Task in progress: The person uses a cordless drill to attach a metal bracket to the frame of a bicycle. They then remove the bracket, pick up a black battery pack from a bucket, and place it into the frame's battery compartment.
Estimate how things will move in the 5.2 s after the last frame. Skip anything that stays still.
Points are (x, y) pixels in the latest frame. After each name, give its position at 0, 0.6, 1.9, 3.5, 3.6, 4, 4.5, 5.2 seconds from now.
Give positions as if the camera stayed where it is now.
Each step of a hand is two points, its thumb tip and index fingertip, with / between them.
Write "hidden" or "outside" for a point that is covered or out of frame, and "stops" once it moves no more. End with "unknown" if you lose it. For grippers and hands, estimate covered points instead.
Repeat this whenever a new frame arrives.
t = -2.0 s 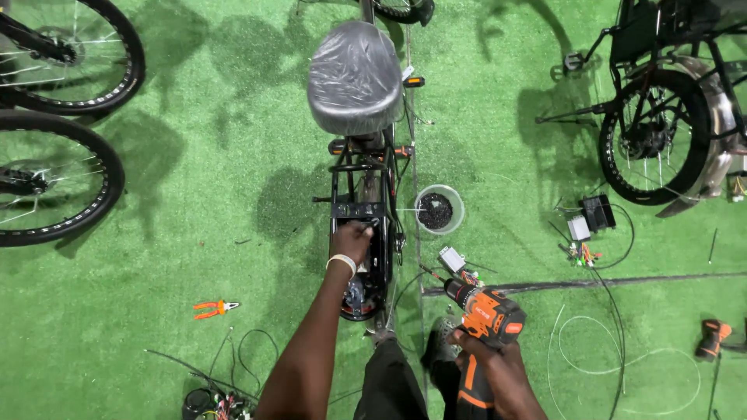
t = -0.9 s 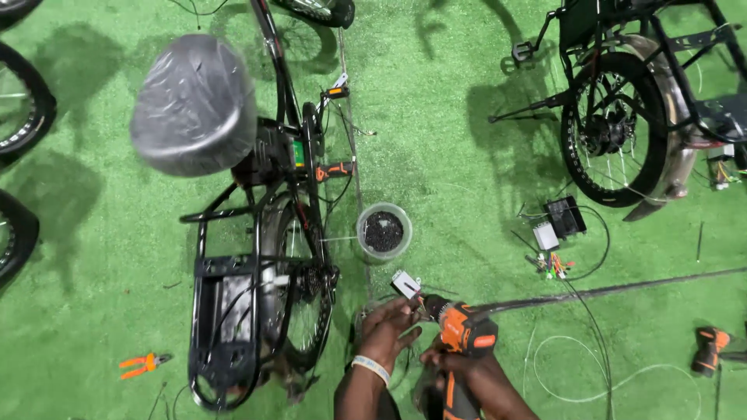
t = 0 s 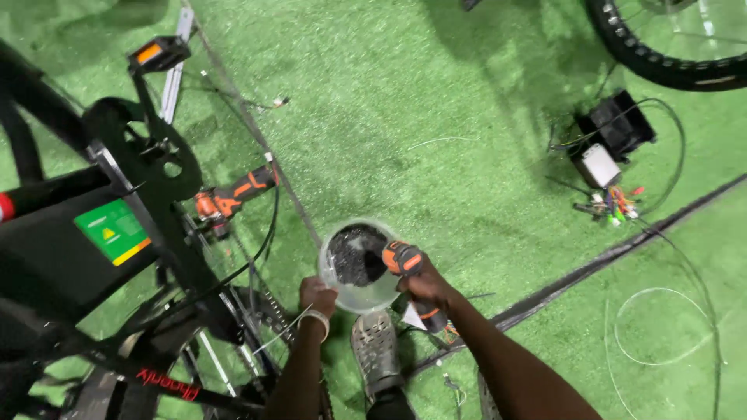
orange and black cordless drill: (411, 271) (579, 318) outside outside outside outside (691, 160) hidden
clear plastic bucket of screws: (361, 265) (480, 306) outside outside stops
black plastic box with holes: (617, 126) (617, 126) (617, 126) (636, 142) (642, 140) outside outside outside
left hand: (333, 286)/(332, 284) (429, 314)/(423, 322) outside (606, 158)/(610, 159) (633, 170)/(620, 168) outside outside outside
right hand: (400, 280)/(387, 257) (555, 333)/(547, 291) outside outside (744, 242)/(739, 235) outside (707, 165)/(683, 173) outside

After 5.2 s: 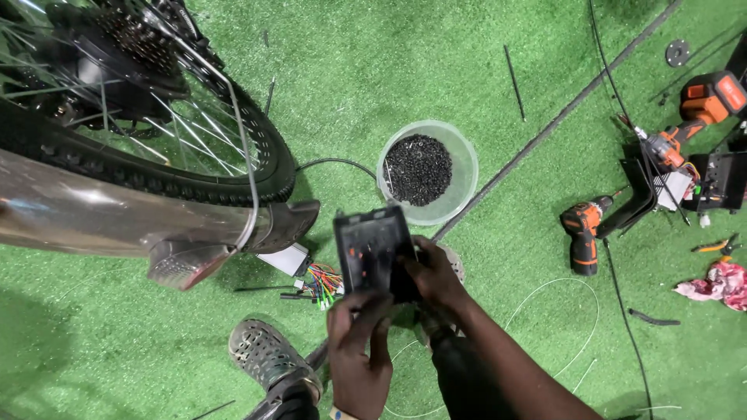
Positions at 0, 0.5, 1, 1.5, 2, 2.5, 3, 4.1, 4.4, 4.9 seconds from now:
black plastic box with holes: (376, 254) (382, 289) (372, 289) (385, 294) (373, 295) (381, 306) outside hidden hidden hidden
left hand: (375, 329)/(385, 297) (371, 304)/(359, 283) (362, 310)/(351, 297) (375, 311)/(361, 294) (363, 314)/(353, 309) (362, 318)/(361, 311) outside unknown
right hand: (396, 258)/(393, 246) (420, 192)/(425, 195) (413, 181)/(415, 178) (420, 178)/(425, 183) (407, 182)/(409, 182) (437, 206)/(439, 209) (595, 363)/outside unknown

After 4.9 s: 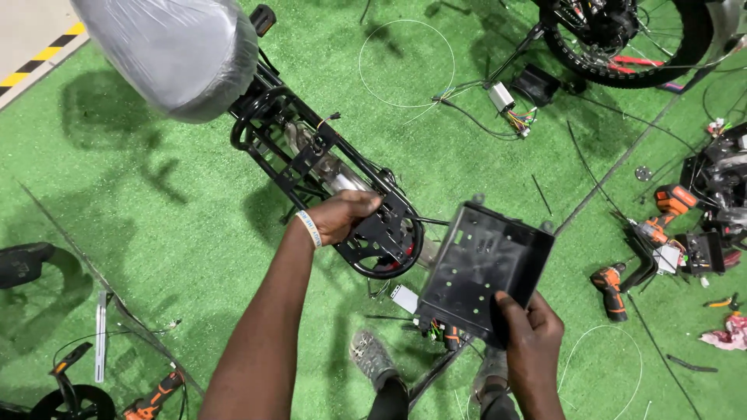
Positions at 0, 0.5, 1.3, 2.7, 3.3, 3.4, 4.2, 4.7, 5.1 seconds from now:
black plastic box with holes: (486, 273) (493, 265) (465, 248) (483, 199) (421, 135) (392, 144) (361, 192) (344, 190) (345, 199)
black cable with white connector: (430, 220) (412, 224) (380, 214) (339, 158) (297, 142) (285, 137) (263, 140) (260, 122) (282, 109)
left hand: (379, 203)/(383, 199) (368, 210)/(366, 209) (352, 220)/(356, 216) (328, 193)/(334, 179) (318, 182)/(316, 176) (315, 178)/(310, 172) (312, 170)/(313, 162) (298, 179)/(275, 166) (334, 201)/(335, 201)
right hand: (500, 295)/(496, 289) (498, 291)/(497, 292) (483, 270)/(480, 275) (500, 213)/(500, 225) (448, 144)/(451, 146) (415, 157)/(419, 161) (387, 181)/(388, 179) (355, 174)/(363, 178) (380, 186)/(374, 190)

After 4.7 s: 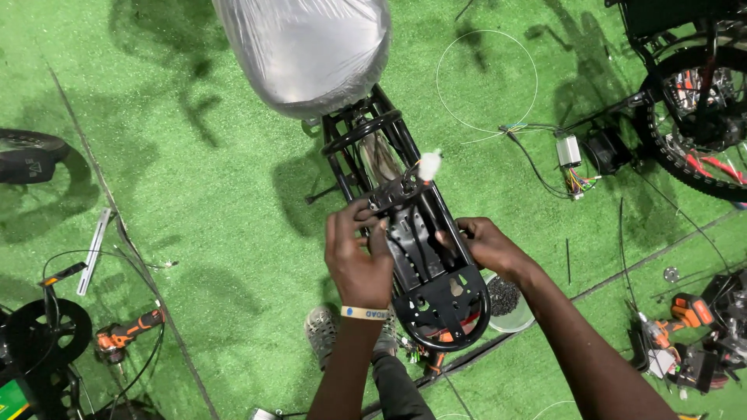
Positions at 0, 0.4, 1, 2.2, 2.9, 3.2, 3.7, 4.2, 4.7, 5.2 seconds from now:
black plastic box with holes: (418, 245) (412, 248) (412, 245) (416, 247) (418, 243) (413, 240) (410, 242) (422, 249) (440, 235) (434, 249)
black cable with white connector: (399, 201) (435, 203) (435, 203) (435, 203) (435, 203) (435, 203) (396, 218) (406, 214) (414, 206) (391, 216)
left hand: (380, 226)/(362, 204) (399, 248)/(398, 244) (402, 257)/(401, 256) (402, 256)/(398, 256) (401, 267)/(403, 267) (405, 253)/(408, 252) (405, 245)/(400, 253) (401, 251)/(406, 254) (401, 251)/(399, 258) (370, 246)/(378, 241)
right hand: (437, 234)/(442, 239) (456, 252)/(446, 250) (442, 216)/(445, 209) (461, 232)/(458, 227) (409, 270)/(416, 277) (429, 276)/(436, 282) (421, 272)/(427, 274) (461, 213)/(453, 232) (462, 196)/(457, 199) (492, 255)/(501, 264)

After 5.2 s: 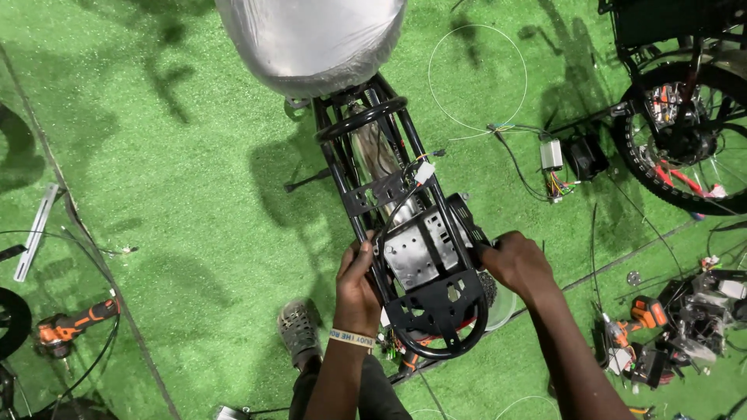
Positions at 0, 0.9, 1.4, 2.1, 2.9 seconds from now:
black plastic box with holes: (428, 246) (430, 229) (409, 242) (408, 248) (395, 249)
black cable with white connector: (394, 210) (395, 204) (420, 215) (420, 215) (413, 204)
left hand: (364, 240)/(371, 235) (380, 234)/(375, 216) (387, 293)/(398, 275) (377, 260)/(380, 249) (365, 260)/(384, 246)
right hand: (486, 255)/(492, 264) (451, 203)/(459, 193) (438, 229)/(446, 233) (471, 233)/(460, 213) (406, 266)/(423, 255)

